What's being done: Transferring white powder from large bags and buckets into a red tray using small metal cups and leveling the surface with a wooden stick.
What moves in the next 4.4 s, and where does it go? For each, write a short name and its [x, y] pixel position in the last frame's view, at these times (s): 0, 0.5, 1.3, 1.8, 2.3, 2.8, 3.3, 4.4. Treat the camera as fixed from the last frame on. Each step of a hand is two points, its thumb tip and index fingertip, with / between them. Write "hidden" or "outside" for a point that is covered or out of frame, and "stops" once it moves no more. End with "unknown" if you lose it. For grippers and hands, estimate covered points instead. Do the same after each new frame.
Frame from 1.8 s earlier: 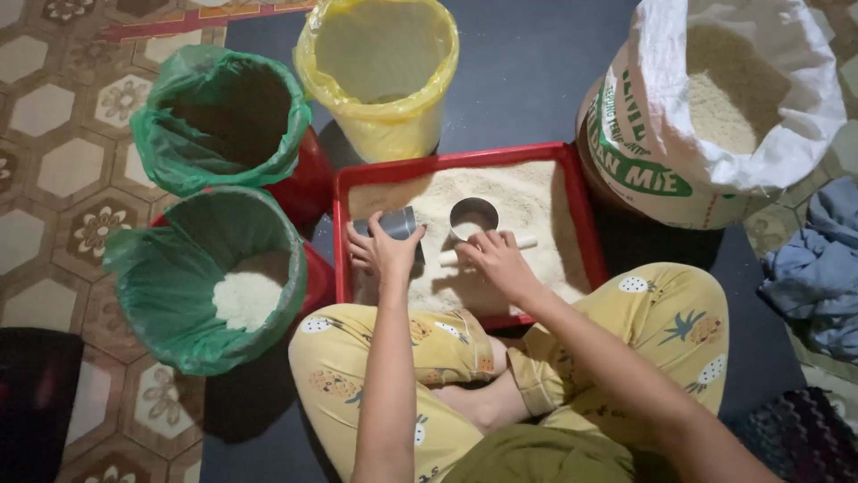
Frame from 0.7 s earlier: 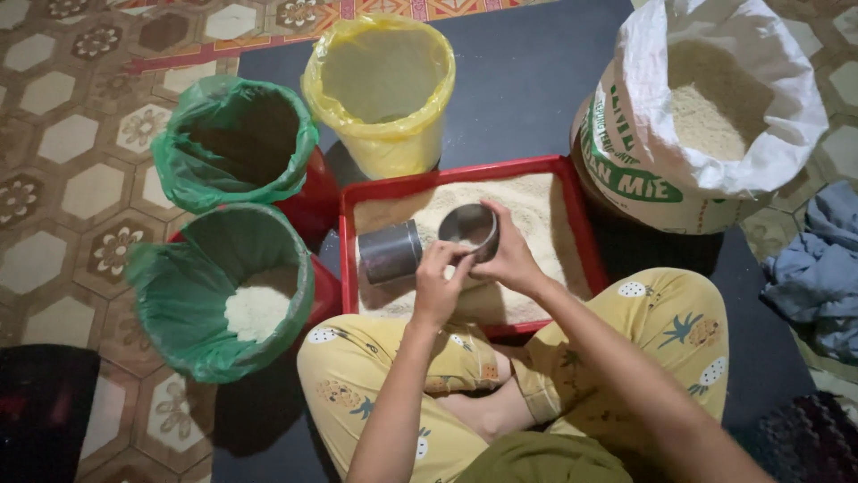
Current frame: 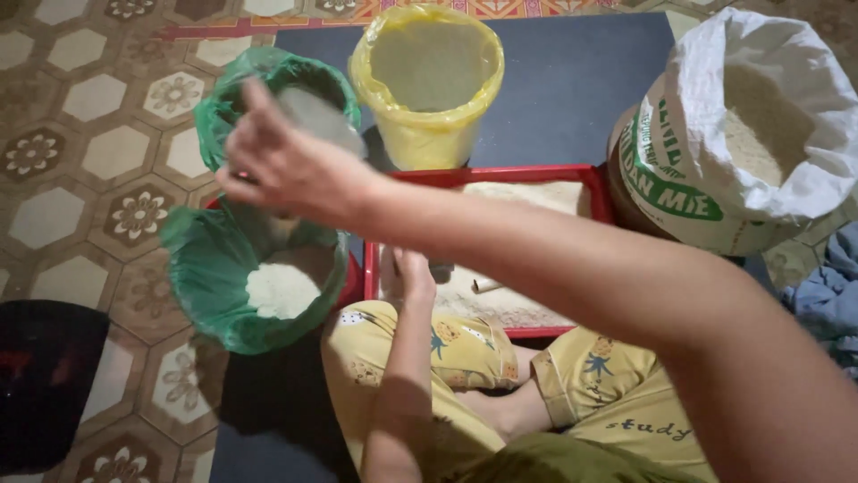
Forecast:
large dark metal cup: [427, 239] [424, 252] [428, 226] [459, 225] [476, 219] [442, 207] [456, 199] [453, 168]
small shiny metal cup: [311, 131] [327, 140] [558, 206] [534, 224] [535, 210] [502, 230] [505, 227] [501, 219]
left hand: [407, 221]/[413, 220] [444, 231]/[417, 221] [466, 235]/[414, 207] [492, 238]/[446, 206] [477, 215]/[437, 210] [440, 208]/[397, 208] [473, 209]/[418, 188] [483, 190]/[435, 146]
right hand: [319, 154]/[219, 153] [356, 162]/[272, 160] [560, 215]/[568, 223] [547, 225]/[545, 238] [558, 212]/[546, 221] [509, 264]/[504, 249] [506, 259]/[505, 240] [497, 279]/[491, 264]

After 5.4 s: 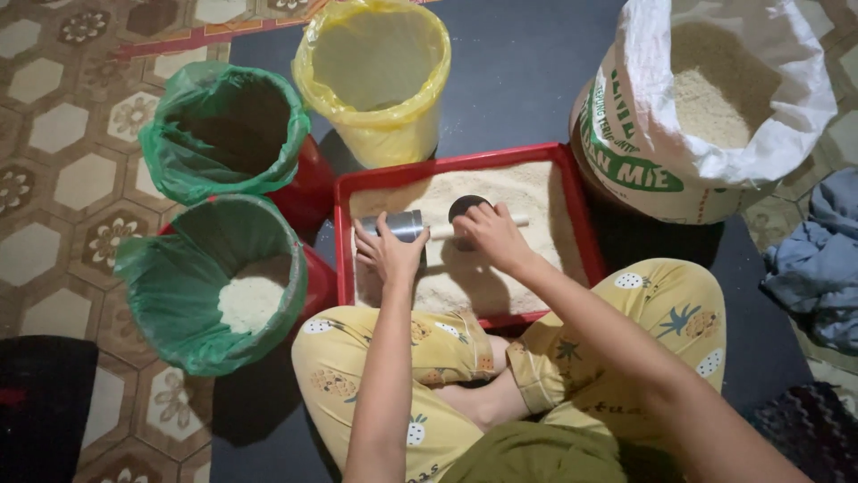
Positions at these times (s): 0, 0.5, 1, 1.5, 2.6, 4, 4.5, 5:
large dark metal cup: [390, 228] [390, 240] [390, 240] [393, 269] [389, 242] [398, 248] [404, 237] [440, 175]
small shiny metal cup: [469, 215] [473, 221] [450, 217] [289, 234] [516, 205] [466, 235] [474, 233] [473, 232]
pale wooden stick: [479, 227] [475, 271] stops
left hand: [431, 229]/[385, 213] [477, 248]/[470, 240] [464, 245]/[450, 241] [409, 261]/[387, 254] [432, 251]/[377, 231] [408, 248]/[358, 254] [420, 240]/[364, 236] [471, 208]/[428, 158]
right hand: [467, 234]/[457, 223] [486, 251]/[501, 216] [451, 256]/[457, 186] [338, 236]/[252, 210] [511, 218]/[523, 215] [477, 258]/[470, 253] [475, 260]/[482, 246] [475, 281]/[475, 272]

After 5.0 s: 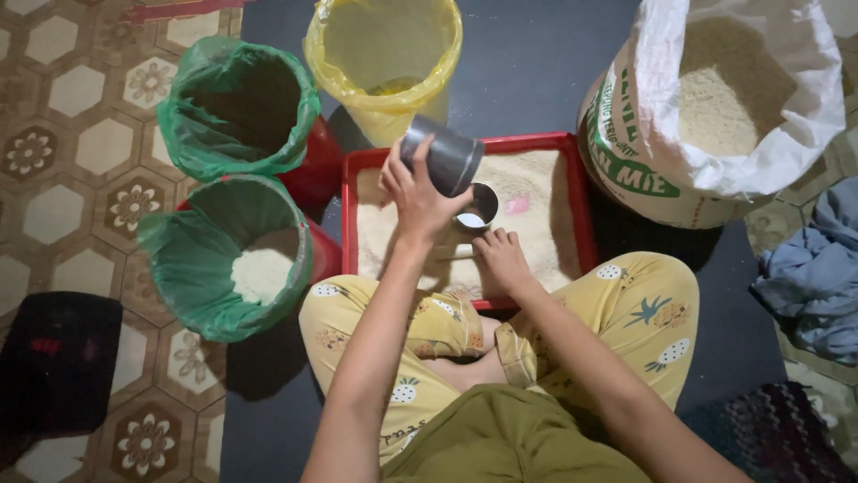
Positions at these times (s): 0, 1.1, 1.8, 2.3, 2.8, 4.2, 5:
large dark metal cup: [441, 156] [397, 224] [392, 228] [392, 228] [392, 228] [429, 205] [400, 219]
small shiny metal cup: [476, 208] [476, 208] [476, 198] [436, 205] [279, 159] [502, 198] [469, 201]
pale wooden stick: [475, 250] [478, 182] [498, 249] stops
left hand: [472, 187]/[431, 134] [431, 232]/[386, 212] [480, 222]/[477, 218] [442, 228]/[442, 222] [382, 241]/[379, 236] [465, 214]/[418, 183] [410, 223]/[361, 225]
right hand: [474, 256]/[475, 247] [479, 187]/[474, 178] [498, 237]/[504, 221] [436, 246]/[446, 177] [272, 182]/[216, 172] [514, 199]/[517, 210] [484, 234]/[472, 219]

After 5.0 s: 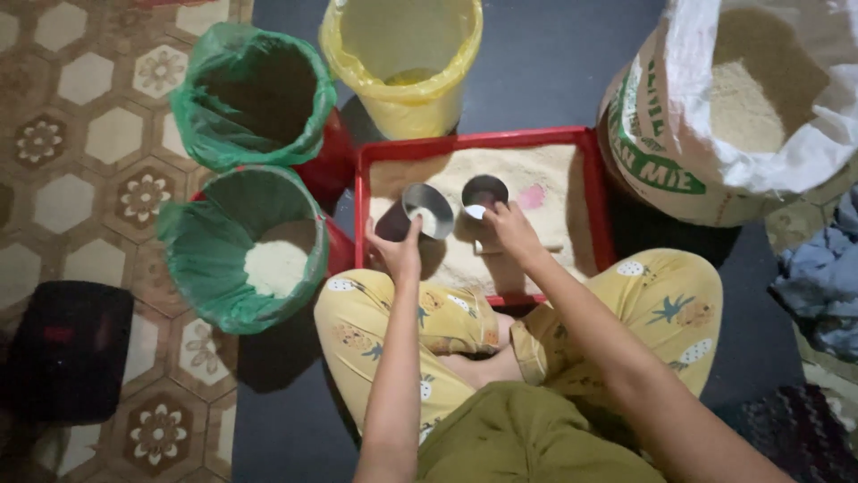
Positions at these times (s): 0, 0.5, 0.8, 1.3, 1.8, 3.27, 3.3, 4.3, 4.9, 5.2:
large dark metal cup: [414, 215] [434, 183] [457, 153] [432, 170] [406, 212] [401, 228] [401, 228] [410, 219] [434, 205] [453, 210]
small shiny metal cup: [484, 199] [486, 207] [486, 207] [486, 207] [486, 207] [363, 170] [346, 171] [470, 189] [520, 199] [508, 206]
pale wooden stick: [515, 247] [515, 249] [517, 247] [517, 250] [477, 180] [506, 254] stops
left hand: [424, 219]/[374, 220] [464, 207]/[412, 162] [478, 194]/[463, 136] [462, 188]/[409, 149] [443, 224]/[404, 199] [359, 233]/[360, 225] [354, 236]/[361, 228] [431, 228]/[402, 218] [471, 213]/[423, 187] [474, 211]/[425, 193]
right hand: [498, 233]/[486, 217] [512, 258]/[512, 231] [513, 253]/[510, 242] [512, 254]/[508, 242] [474, 183]/[473, 178] [382, 206]/[339, 136] [376, 196]/[315, 135] [453, 204]/[472, 149] [517, 202]/[527, 211] [518, 202]/[522, 217]

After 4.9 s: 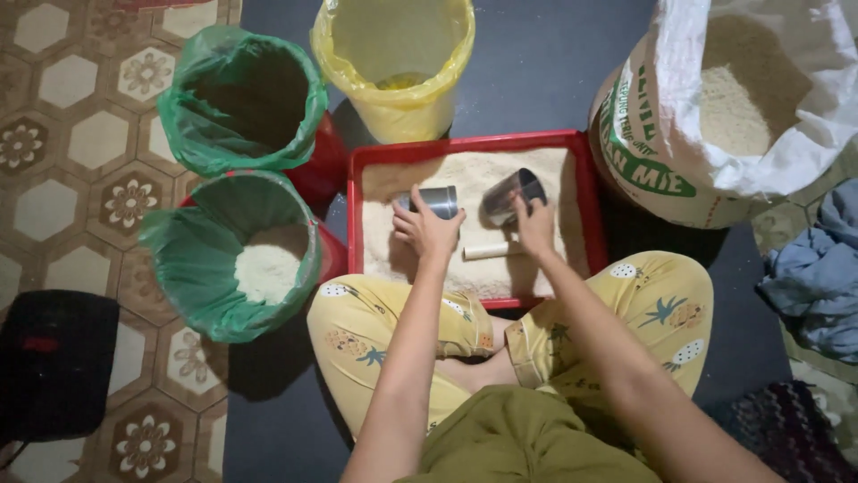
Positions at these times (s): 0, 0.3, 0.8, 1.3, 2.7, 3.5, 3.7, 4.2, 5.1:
large dark metal cup: [428, 204] [447, 208] [402, 221] [424, 192] [402, 216] stops
small shiny metal cup: [513, 196] [501, 202] [484, 204] [478, 210] [472, 211] [475, 205] [476, 206] [469, 181] [240, 157]
pale wooden stick: [501, 250] [501, 250] [501, 250] [501, 250] [480, 193] [489, 251] stops
left hand: [465, 211]/[416, 185] [468, 209]/[418, 192] [403, 227]/[363, 232] [449, 208]/[394, 176] [435, 223]/[396, 201] [482, 239]/[482, 225] [484, 226]/[479, 225] [449, 215]/[454, 198] [391, 225]/[394, 225]
right hand: [511, 199]/[520, 208] [511, 199]/[515, 214] [481, 216]/[490, 195] [487, 226]/[490, 204] [478, 203]/[477, 188] [498, 253]/[499, 233] [496, 245]/[507, 216] [465, 221]/[475, 146] [247, 165]/[160, 181]

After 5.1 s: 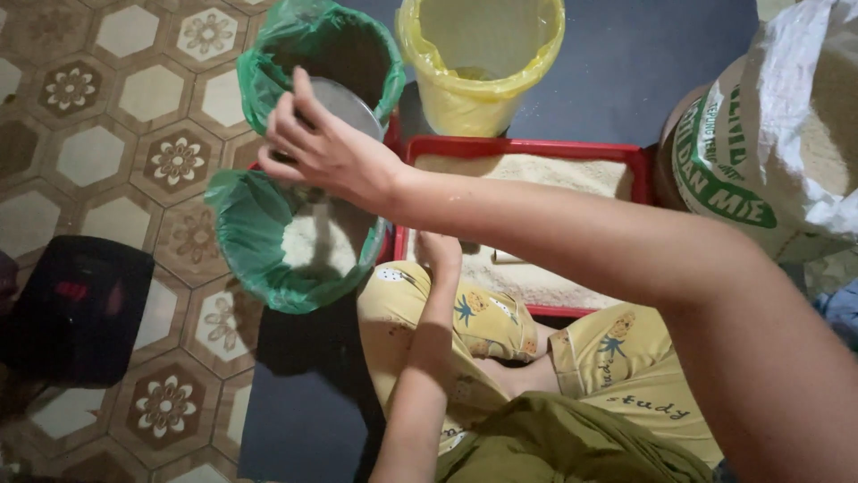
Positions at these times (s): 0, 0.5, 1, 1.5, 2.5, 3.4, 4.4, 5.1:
large dark metal cup: [461, 211] [461, 211] [463, 200] [502, 207] [476, 197] [494, 168] [448, 207] [449, 214]
small shiny metal cup: [338, 121] [504, 151] [584, 194] [551, 208] [527, 210] [527, 210] [527, 210] [535, 203]
pale wooden stick: [526, 259] [526, 259] [526, 259] [526, 259] [527, 258] [529, 255] [529, 217] [537, 251]
left hand: [448, 215]/[449, 216] [464, 209]/[452, 206] [501, 214]/[453, 183] [523, 212]/[474, 190] [505, 218]/[456, 176] [526, 195]/[487, 145] [481, 210]/[471, 196] [535, 227]/[533, 221]
right hand: [340, 131]/[259, 132] [488, 172]/[515, 113] [602, 191]/[605, 206] [574, 205]/[573, 210] [531, 255]/[540, 235] [530, 262]/[529, 247] [535, 225]/[529, 216] [543, 249]/[561, 228]

